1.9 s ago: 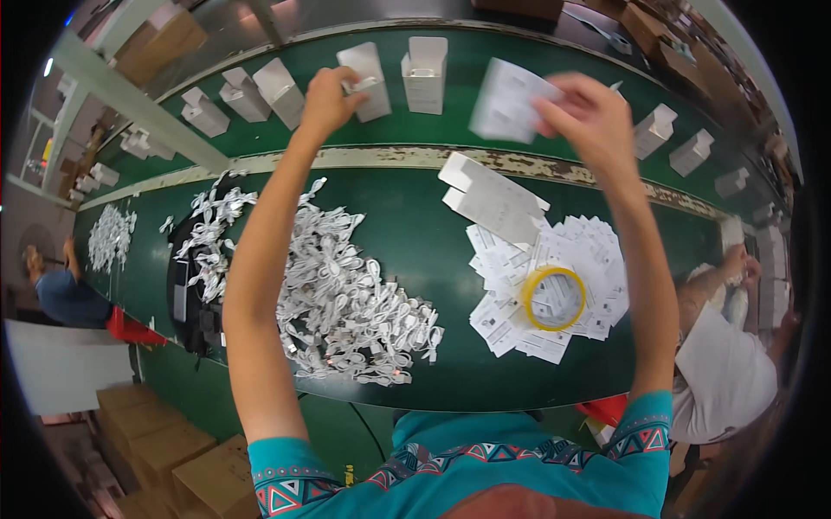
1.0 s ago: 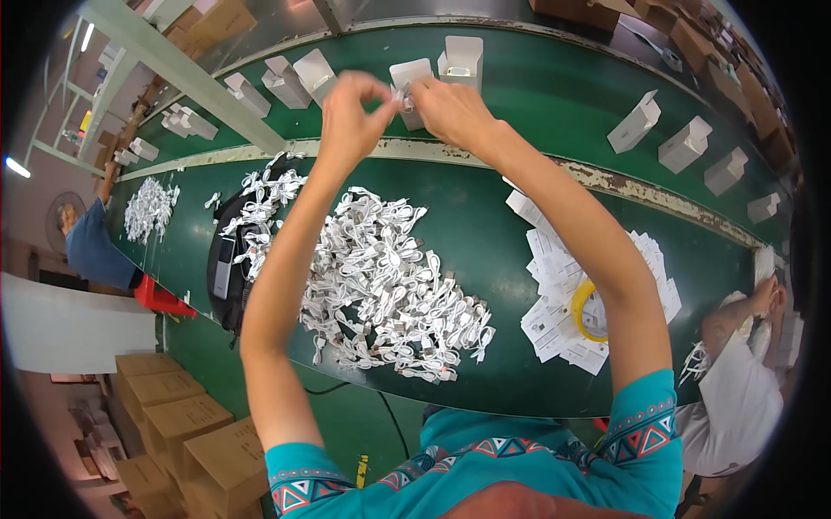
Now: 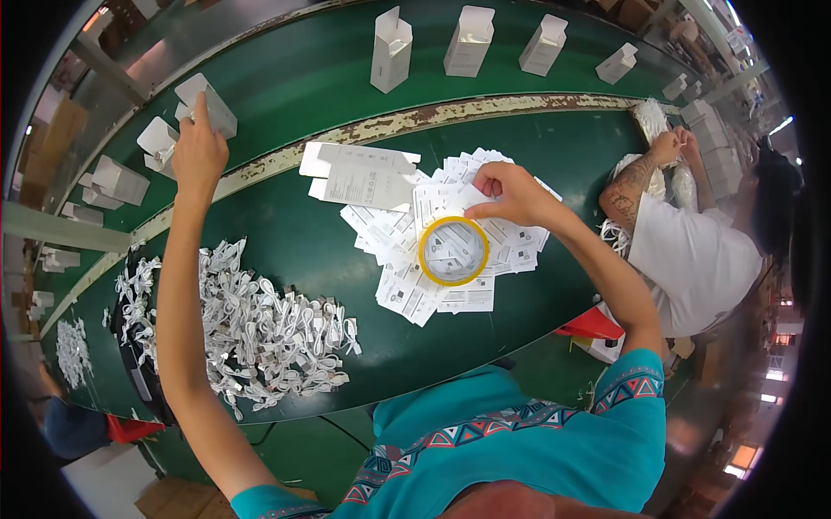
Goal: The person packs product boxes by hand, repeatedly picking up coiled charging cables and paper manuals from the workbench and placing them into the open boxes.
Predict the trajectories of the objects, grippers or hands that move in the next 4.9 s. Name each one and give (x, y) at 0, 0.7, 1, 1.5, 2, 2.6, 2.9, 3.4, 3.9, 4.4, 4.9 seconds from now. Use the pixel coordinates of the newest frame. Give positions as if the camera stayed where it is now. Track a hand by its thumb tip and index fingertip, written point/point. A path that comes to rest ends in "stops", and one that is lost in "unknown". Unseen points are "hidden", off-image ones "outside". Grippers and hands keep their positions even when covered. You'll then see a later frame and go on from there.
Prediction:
small white product box: (208, 108) (187, 116) (179, 121) (225, 100) (199, 122) (192, 124) (204, 116) (188, 130) (187, 120) (104, 178) (104, 178)
small white product box: (391, 52) (391, 52) (391, 52) (391, 52) (391, 52) (391, 52) (391, 52) (391, 52) (391, 52) (234, 92) (244, 112)
white paper manual: (465, 201) (447, 145) (347, 100) (276, 27) hidden hidden hidden hidden hidden hidden hidden
white paper manual: hidden hidden hidden hidden hidden hidden hidden hidden hidden (510, 200) (246, 85)
coiled white charging cable: hidden hidden hidden hidden hidden (203, 146) (218, 102) hidden hidden hidden hidden
left hand: (214, 130)/(202, 93) (202, 120)/(202, 88) (219, 111)/(207, 101) (267, 103)/(254, 78) (231, 122)/(221, 112) (206, 160)/(203, 156) (215, 103)/(209, 103) (175, 119)/(174, 122) (177, 124)/(173, 128) (240, 110)/(227, 85) (253, 120)/(244, 105)
right hand: (471, 212)/(481, 191) (452, 126)/(447, 125) (360, 83)/(357, 73) (285, 21)/(290, 14) (258, 111)/(253, 104) (254, 124)/(238, 114) (273, 178)/(238, 168) (581, 431)/(545, 424) (485, 214)/(501, 199) (507, 177)/(510, 171) (279, 76)/(283, 70)

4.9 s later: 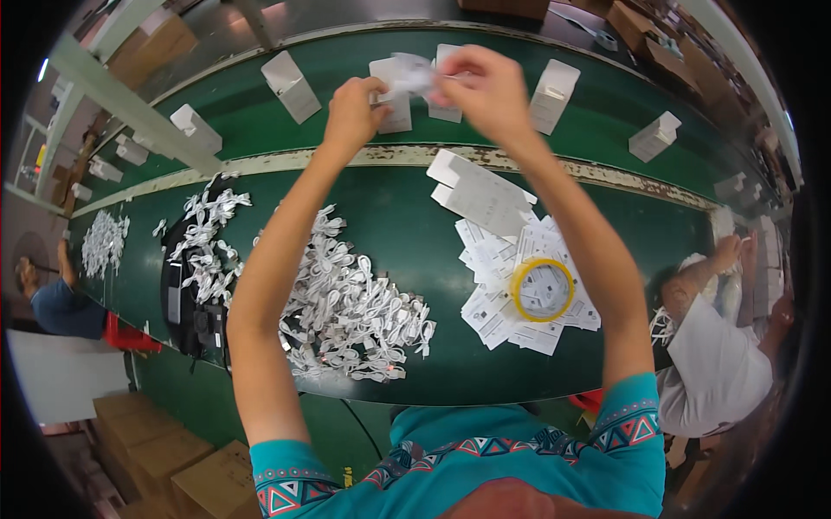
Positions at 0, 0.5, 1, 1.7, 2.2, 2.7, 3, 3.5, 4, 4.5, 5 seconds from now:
small white product box: (392, 97) (364, 97) (341, 103) (322, 97) (314, 109) (263, 118) stops
small white product box: (448, 84) (448, 84) (448, 84) (448, 84) (448, 84) (345, 87) (332, 87) (333, 91) (335, 93) (313, 99) (231, 123)
small white product box: (553, 96) (553, 96) (553, 96) (553, 96) (553, 96) (553, 96) (553, 96) (553, 96) (553, 96) (553, 96) (383, 83)
white paper manual: hidden hidden hidden hidden (567, 253) (392, 69) hidden hidden hidden hidden hidden
coiled white charging cable: hidden hidden hidden hidden hidden hidden hidden (323, 219) (338, 85) hidden hidden
left hand: (389, 109)/(385, 91) (344, 141)/(338, 124) (313, 106)/(311, 103) (308, 97)/(311, 94) (277, 99)/(275, 101) (339, 101)/(337, 86) (334, 106)/(333, 99) (319, 222)/(310, 215) (332, 81)/(332, 75) (304, 93)/(296, 93) (364, 104)/(368, 80)
right hand: (444, 80)/(449, 76) (380, 106)/(374, 99) (370, 118)/(356, 104) (493, 150)/(498, 148) (574, 250)/(583, 250) (424, 69)/(423, 63) (337, 94)/(335, 87) (345, 99)/(343, 86) (357, 117)/(343, 104) (604, 423)/(545, 411) (569, 247)/(573, 239)

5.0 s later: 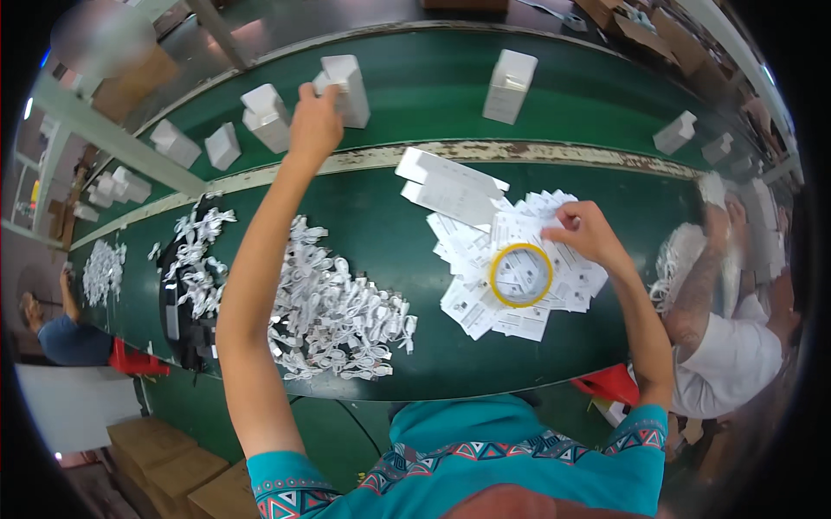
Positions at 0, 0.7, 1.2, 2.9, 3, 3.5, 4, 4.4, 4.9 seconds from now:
small white product box: (344, 91) (375, 108) (348, 99) (314, 106) (317, 106) (290, 115) (192, 152) stops
small white product box: (509, 87) (509, 87) (509, 87) (509, 87) (509, 87) (509, 87) (378, 89) (369, 97) (394, 108)
white paper manual: (545, 228) (380, 72) (361, 87) hidden hidden hidden hidden hidden hidden
white paper manual: hidden hidden hidden hidden hidden (538, 251) (555, 236) (554, 197) (394, 79)
left hand: (333, 113)/(334, 89) (390, 105)/(376, 96) (280, 97)/(244, 81) (285, 105)/(283, 101) (294, 101)/(296, 98) (268, 105)/(267, 95) (339, 110)/(346, 64) (375, 101)/(364, 85) (401, 110)/(391, 95)
right hand: (551, 232)/(555, 224) (405, 64)/(406, 54) (369, 106)/(381, 97) (600, 199)/(596, 190) (605, 203)/(603, 194) (543, 240)/(556, 239) (557, 230)/(566, 236) (571, 195)/(577, 199) (420, 80)/(408, 76)

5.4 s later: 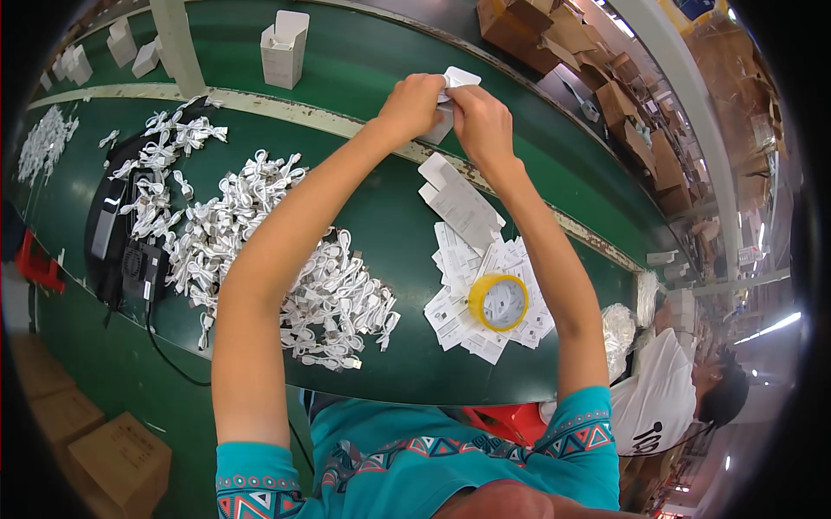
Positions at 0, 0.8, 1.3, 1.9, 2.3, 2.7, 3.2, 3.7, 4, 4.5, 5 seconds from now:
small white product box: (444, 110) (418, 102) (427, 79) (418, 71) (410, 74) (441, 76) stops
coiled white charging cable: hidden hidden (322, 198) (413, 60) hidden hidden hidden hidden hidden hidden hidden
left hand: (438, 111)/(435, 96) (409, 112)/(413, 65) (317, 187)/(311, 181) (412, 64)/(410, 57) (401, 63)/(406, 64) (457, 149)/(469, 149) (473, 432)/(476, 426) (467, 431)/(471, 428) (471, 432)/(473, 431) (479, 431)/(481, 427) (479, 432)/(480, 428)
right hand: (458, 102)/(450, 93) (421, 113)/(418, 101) (414, 95)/(417, 86) (419, 107)/(414, 78) (417, 107)/(405, 81) (586, 328)/(548, 324) (563, 280)/(561, 279) (513, 277)/(527, 281) (523, 275)/(529, 277) (543, 267)/(542, 271) (531, 270)/(536, 276)

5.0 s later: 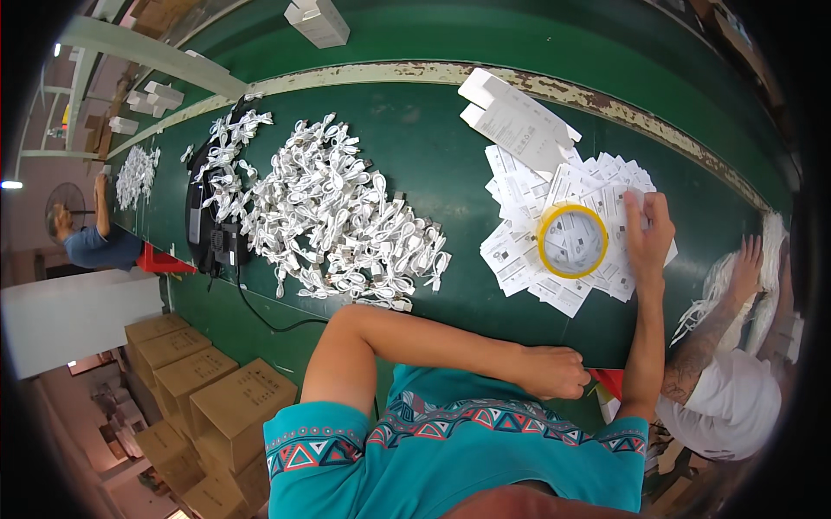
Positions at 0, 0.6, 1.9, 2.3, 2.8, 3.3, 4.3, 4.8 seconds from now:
left hand: (556, 394)/(559, 389) (555, 392)/(558, 388) outside/(454, 508) outside (413, 518)/(421, 494) outside/(480, 487) outside/(468, 485) (418, 516)/(503, 467)
right hand: (630, 198)/(638, 206) (629, 200)/(630, 192) (617, 199)/(618, 191) (624, 198)/(624, 192) (625, 199)/(626, 192) (627, 200)/(627, 193) stops

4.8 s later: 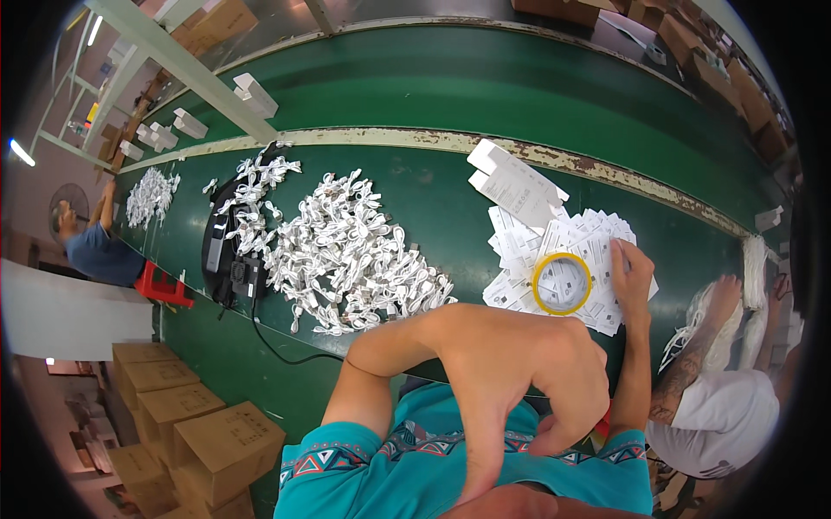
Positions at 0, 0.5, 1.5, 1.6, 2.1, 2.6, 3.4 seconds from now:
left hand: (447, 502)/(520, 446) (469, 489)/(545, 440) (525, 494)/(579, 449) (528, 496)/(580, 451) (540, 499)/(582, 450) (378, 126)/(365, 107) (286, 175)/(270, 176)

